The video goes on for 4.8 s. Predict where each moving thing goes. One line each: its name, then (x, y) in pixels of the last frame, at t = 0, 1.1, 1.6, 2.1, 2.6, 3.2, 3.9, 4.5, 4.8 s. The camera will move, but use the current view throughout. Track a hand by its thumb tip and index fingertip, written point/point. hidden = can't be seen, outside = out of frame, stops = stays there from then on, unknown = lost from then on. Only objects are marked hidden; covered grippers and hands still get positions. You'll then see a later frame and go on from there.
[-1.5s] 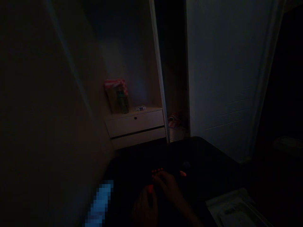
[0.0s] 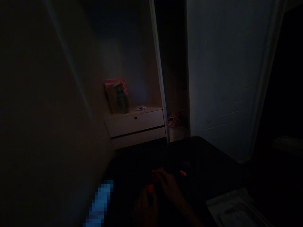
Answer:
right hand: (157, 173)/(153, 173) (155, 179)/(153, 178) (154, 180)/(155, 180) (156, 177)/(154, 177) (157, 174)/(153, 174) (156, 178)/(153, 177) (156, 181)/(153, 178) (154, 181)/(152, 180) (154, 181)/(152, 182)

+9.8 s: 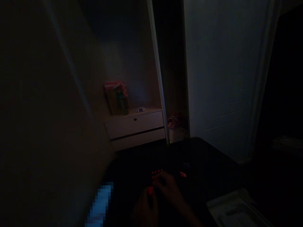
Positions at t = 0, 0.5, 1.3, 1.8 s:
right hand: (154, 181)/(153, 180) (160, 170)/(159, 172) (160, 179)/(155, 178) (160, 180)/(154, 180)

